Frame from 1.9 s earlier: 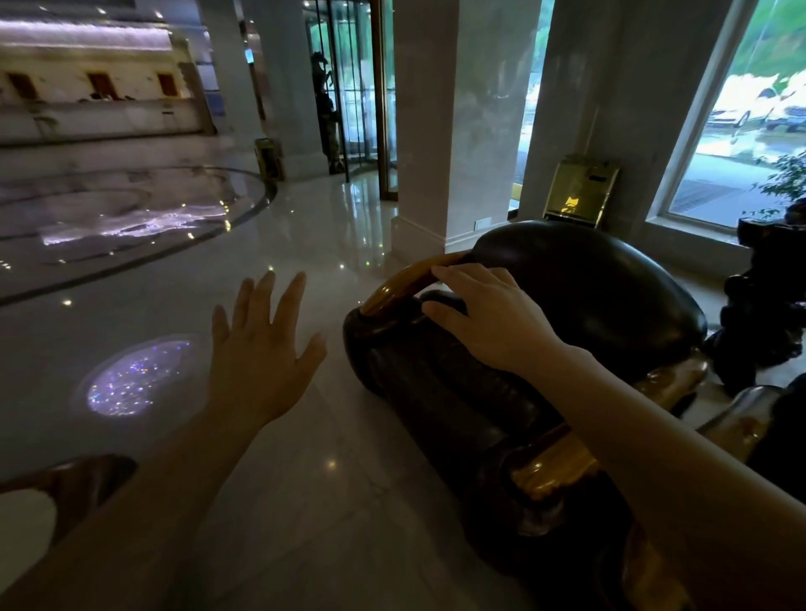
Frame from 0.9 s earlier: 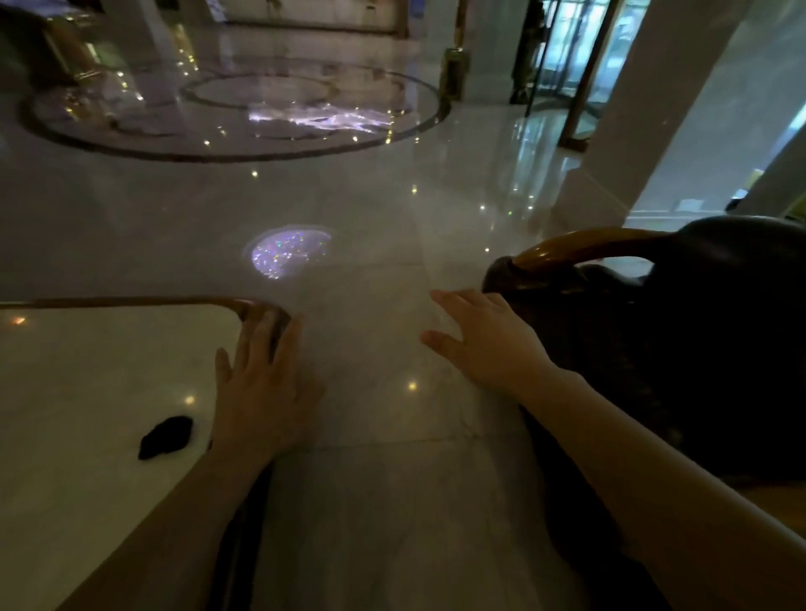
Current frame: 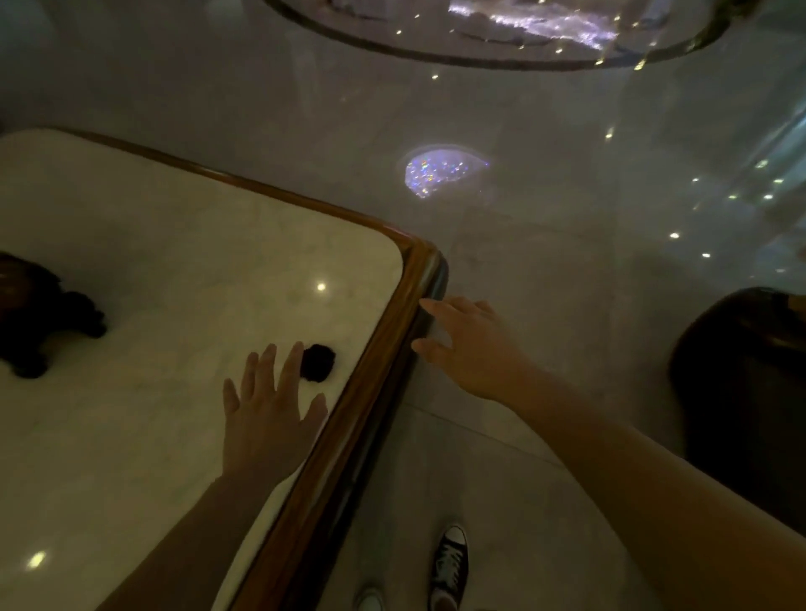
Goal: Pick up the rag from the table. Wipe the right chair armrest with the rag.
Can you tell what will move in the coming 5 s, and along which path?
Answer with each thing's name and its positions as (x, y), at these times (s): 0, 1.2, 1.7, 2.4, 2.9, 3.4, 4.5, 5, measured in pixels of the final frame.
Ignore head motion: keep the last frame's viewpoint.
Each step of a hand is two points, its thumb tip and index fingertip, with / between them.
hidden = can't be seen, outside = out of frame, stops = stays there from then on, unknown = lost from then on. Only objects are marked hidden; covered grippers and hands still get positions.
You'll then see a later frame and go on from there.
small black rag: (316, 363) (299, 370) (310, 358) (378, 351) (530, 399) (771, 544) outside outside
left hand: (321, 393)/(295, 345) (293, 408)/(266, 387) (280, 393)/(255, 366) (304, 369)/(289, 325) (450, 371)/(445, 318) (692, 476)/(695, 407) outside outside
right hand: (413, 335)/(423, 291) (299, 376)/(290, 362) (303, 359)/(299, 344) (365, 349)/(367, 325) (522, 398)/(528, 373) (780, 549)/(804, 516) outside outside

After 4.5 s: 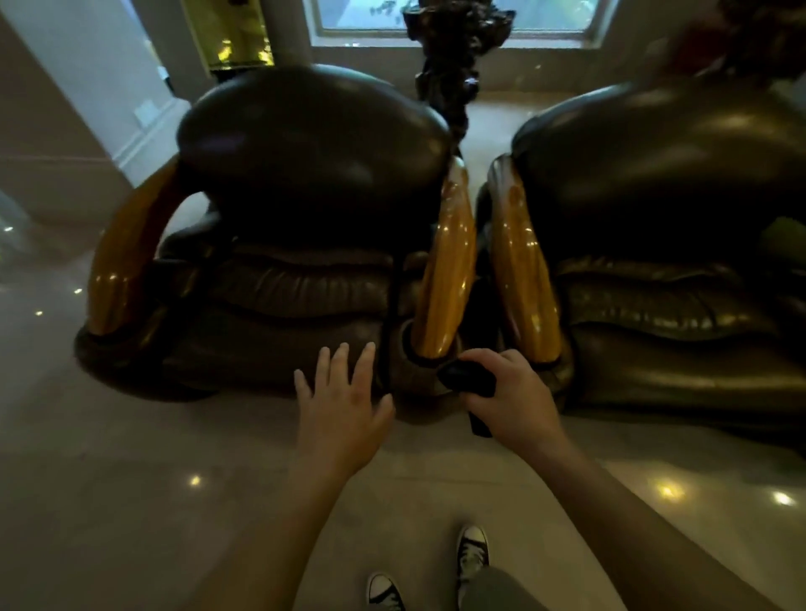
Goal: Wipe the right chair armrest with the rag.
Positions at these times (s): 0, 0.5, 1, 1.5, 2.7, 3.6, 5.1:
small black rag: (470, 382) (540, 321) (558, 275) (541, 255) (538, 257) (532, 238) (522, 211)
left hand: (390, 393)/(367, 340) (470, 318)/(455, 278) (490, 272)/(476, 239) (477, 254)/(469, 230) (477, 251)/(468, 230) (476, 252)/(467, 232) (476, 241)/(468, 229)
right hand: (461, 388)/(460, 351) (536, 327)/(539, 298) (553, 279)/(557, 256) (535, 255)/(543, 241) (518, 268)/(523, 253) (526, 242)/(531, 233) (508, 216)/(513, 208)

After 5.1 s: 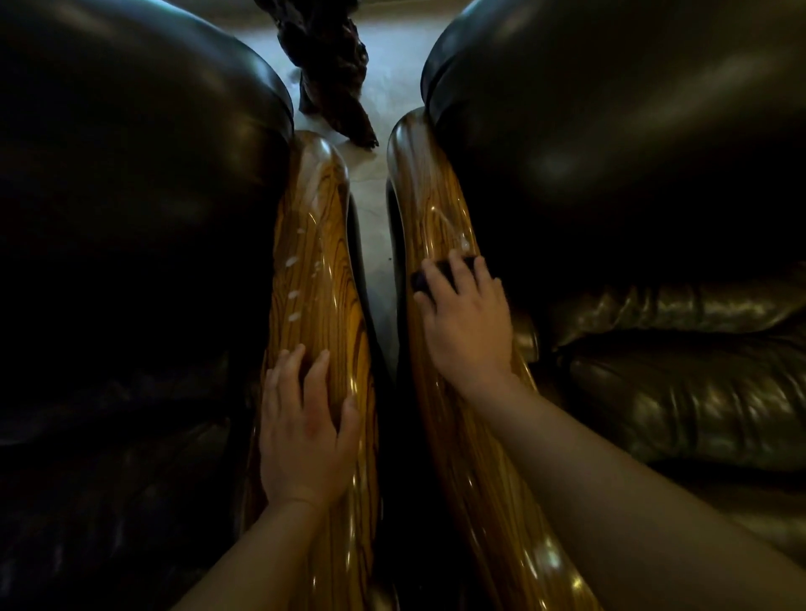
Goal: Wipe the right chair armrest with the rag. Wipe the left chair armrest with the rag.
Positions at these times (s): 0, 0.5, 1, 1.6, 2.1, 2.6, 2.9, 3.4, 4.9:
small black rag: (451, 276) (451, 291) (463, 294) (441, 272) (437, 242) (431, 201) (434, 272) (444, 385) (282, 306)
left hand: (348, 400)/(324, 358) (345, 401)/(322, 360) (344, 402)/(321, 362) (344, 402)/(323, 361) (343, 403)/(322, 360) (343, 401)/(323, 359) (346, 400)/(324, 356) (342, 397)/(319, 353) (314, 455)/(301, 407)
right hand: (421, 297)/(430, 267) (407, 326)/(404, 297) (428, 325)/(427, 291) (423, 302)/(417, 273) (416, 203)/(408, 201) (412, 214)/(419, 176) (415, 314)/(415, 258) (423, 426)/(414, 359) (276, 318)/(263, 291)

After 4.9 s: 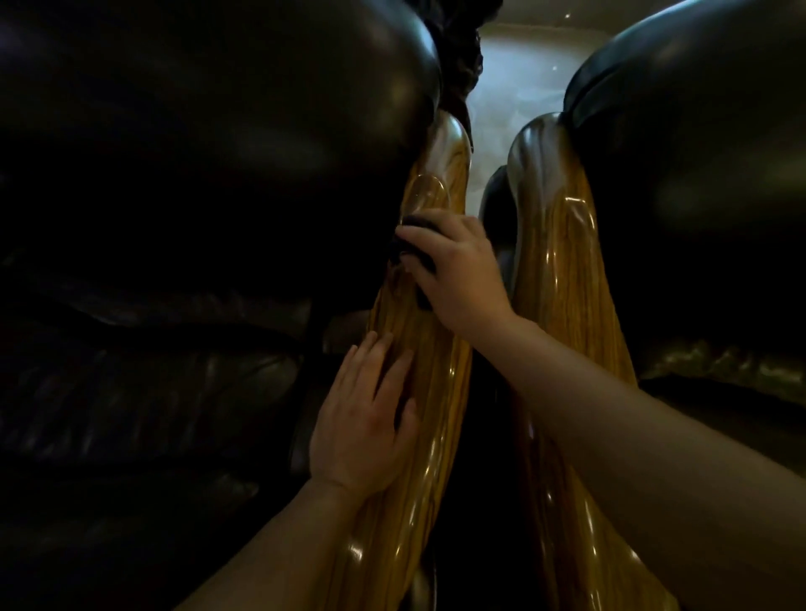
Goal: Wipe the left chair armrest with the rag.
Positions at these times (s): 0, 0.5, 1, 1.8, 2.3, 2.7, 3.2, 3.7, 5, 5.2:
small black rag: (417, 248) (405, 277) (416, 296) (434, 185) (423, 196) (416, 183) (410, 189) (391, 284) outside outside
left hand: (408, 397)/(402, 351) (402, 395)/(397, 351) (398, 395)/(395, 349) (403, 399)/(398, 348) (403, 397)/(398, 345) (404, 399)/(399, 347) (400, 390)/(394, 342) (395, 473)/(378, 414) outside outside
right hand: (410, 258)/(402, 231) (398, 294)/(395, 268) (411, 318)/(404, 287) (431, 194)/(432, 164) (414, 211)/(418, 191) (401, 197)/(406, 172) (396, 199)/(393, 182) (385, 306)/(384, 279) outside outside

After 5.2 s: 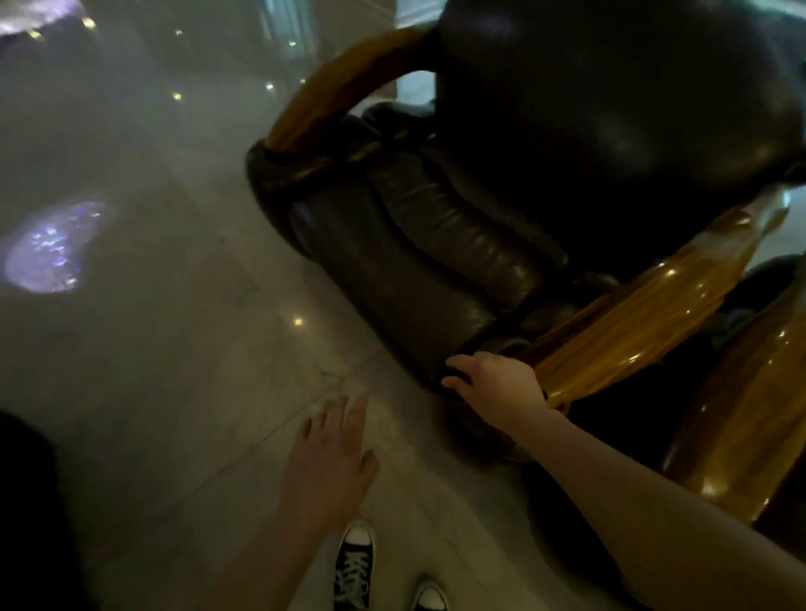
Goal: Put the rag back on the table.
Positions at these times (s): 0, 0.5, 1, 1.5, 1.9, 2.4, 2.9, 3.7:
small black rag: (456, 375) (239, 499) outside outside outside outside outside outside
left hand: (372, 456)/(360, 399) outside/(81, 547) outside outside outside outside outside outside
right hand: (445, 380)/(447, 365) (203, 512)/(235, 494) outside outside outside outside outside outside

